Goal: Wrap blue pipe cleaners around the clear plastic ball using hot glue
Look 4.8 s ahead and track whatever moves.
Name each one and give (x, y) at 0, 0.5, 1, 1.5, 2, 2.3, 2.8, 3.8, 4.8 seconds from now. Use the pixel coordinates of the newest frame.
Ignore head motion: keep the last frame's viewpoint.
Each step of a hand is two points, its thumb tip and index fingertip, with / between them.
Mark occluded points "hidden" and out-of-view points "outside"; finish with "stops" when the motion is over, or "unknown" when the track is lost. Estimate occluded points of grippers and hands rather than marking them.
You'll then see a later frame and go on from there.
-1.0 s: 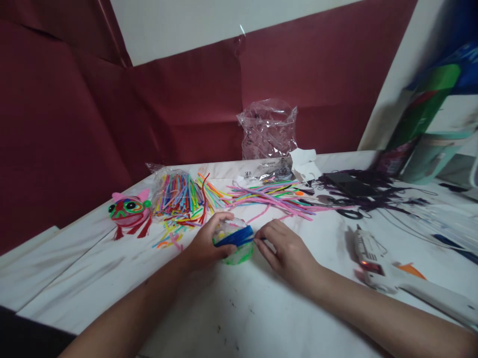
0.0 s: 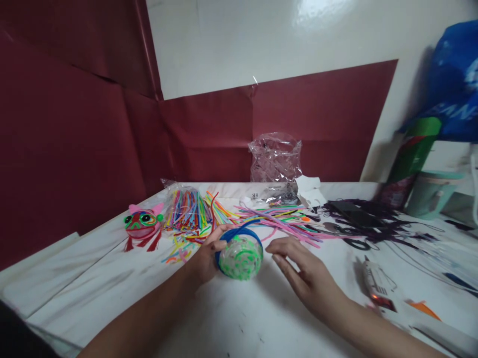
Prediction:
clear plastic ball wrapped with blue pipe cleaners: (240, 254) (237, 248) (237, 246) (244, 255) (245, 253) (244, 256) (247, 256) (251, 257) (251, 256)
white hot glue gun: (384, 296) (384, 296) (384, 296) (394, 307) (416, 297) (317, 281) (311, 284) (313, 289) (319, 287)
left hand: (228, 245)/(234, 226) (226, 239)/(229, 225) (227, 234)/(227, 227) (231, 242)/(236, 228) (233, 244)/(234, 231) (238, 251)/(235, 235) (250, 261)/(240, 236) stops
right hand: (277, 255)/(269, 259) (284, 245)/(278, 249) (394, 298)/(396, 286) (418, 336)/(402, 301) (412, 317)/(401, 300) (314, 297)/(306, 307) (312, 311)/(298, 304) (313, 317)/(310, 322) (313, 309)/(307, 317)

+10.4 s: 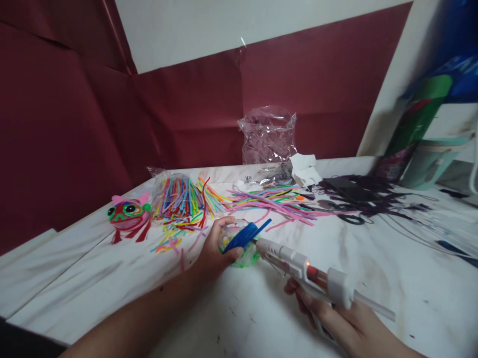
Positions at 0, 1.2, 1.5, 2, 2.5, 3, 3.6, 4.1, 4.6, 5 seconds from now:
white hot glue gun: (306, 271) (306, 273) (303, 274) (315, 261) (321, 260) (330, 258) stops
left hand: (244, 251)/(235, 223) (242, 249)/(233, 222) (242, 248)/(233, 221) (240, 249)/(229, 221) (236, 253)/(233, 224) (237, 257)/(232, 226) (243, 262)/(239, 228) (247, 266)/(240, 226) (250, 262)/(240, 228) (247, 261)/(240, 229)
right hand: (304, 295)/(288, 294) (305, 297)/(291, 297) (305, 296)/(290, 295) (320, 284)/(315, 288) unknown

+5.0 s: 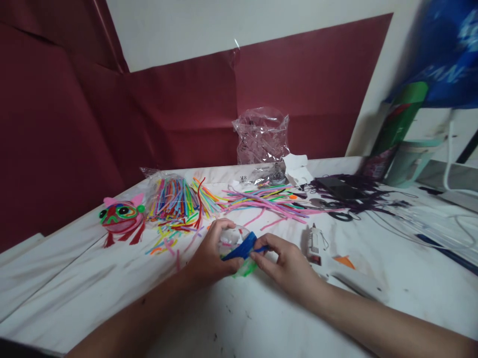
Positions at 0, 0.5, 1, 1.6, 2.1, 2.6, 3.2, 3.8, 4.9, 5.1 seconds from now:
clear plastic ball wrapped with blue pipe cleaners: (238, 250) (238, 251) (238, 253) (236, 254) (235, 254) (235, 251) (231, 242) (216, 226) (223, 229) (219, 226)
left hand: (242, 260)/(235, 229) (238, 264)/(238, 231) (242, 269)/(237, 231) (238, 266)/(237, 231) (241, 265)/(235, 231) (238, 256)/(232, 227) (223, 235)/(225, 219) (199, 216)/(211, 211) (207, 217)/(224, 215) (203, 215)/(215, 213)
right hand: (255, 253)/(254, 255) (255, 254)/(254, 258) (253, 259)/(255, 259) (253, 259)/(258, 263) (252, 257)/(260, 266) (260, 245)/(265, 252) (273, 234)/(280, 244) (260, 263)/(268, 273) (259, 268)/(235, 248) (261, 269)/(245, 259)

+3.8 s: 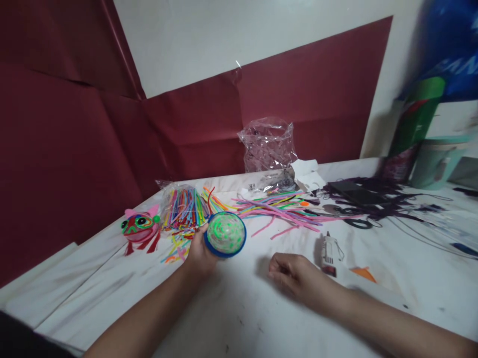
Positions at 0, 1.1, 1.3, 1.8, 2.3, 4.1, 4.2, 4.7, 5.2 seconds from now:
clear plastic ball wrapped with blue pipe cleaners: (226, 235) (232, 237) (228, 234) (219, 235) (222, 237) (252, 260) stops
white hot glue gun: (332, 265) (332, 265) (332, 265) (332, 265) (332, 265) (331, 315) stops
left hand: (209, 225)/(220, 219) (217, 225)/(233, 223) (213, 224)/(224, 222) (209, 220)/(210, 223) (219, 236)/(211, 221) (250, 280)/(249, 245) stops
right hand: (270, 273)/(278, 282) (269, 277)/(244, 256) (270, 278)/(254, 268) (277, 268)/(283, 278) (360, 289)/(355, 272) (327, 321)/(329, 331) (331, 323)/(329, 332) (333, 323)/(327, 329) (332, 325)/(332, 334)

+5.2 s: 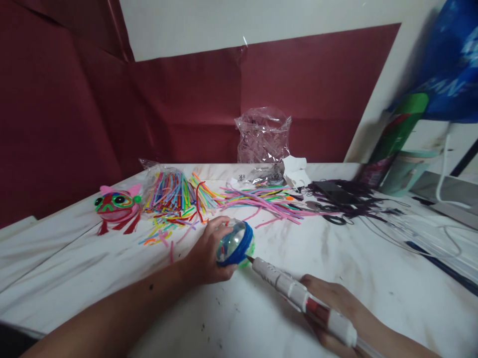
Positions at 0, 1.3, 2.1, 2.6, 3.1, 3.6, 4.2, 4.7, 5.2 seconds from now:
white hot glue gun: (305, 299) hidden (302, 298) (303, 296) (304, 287) (304, 290) (303, 286) (302, 292) (303, 288)

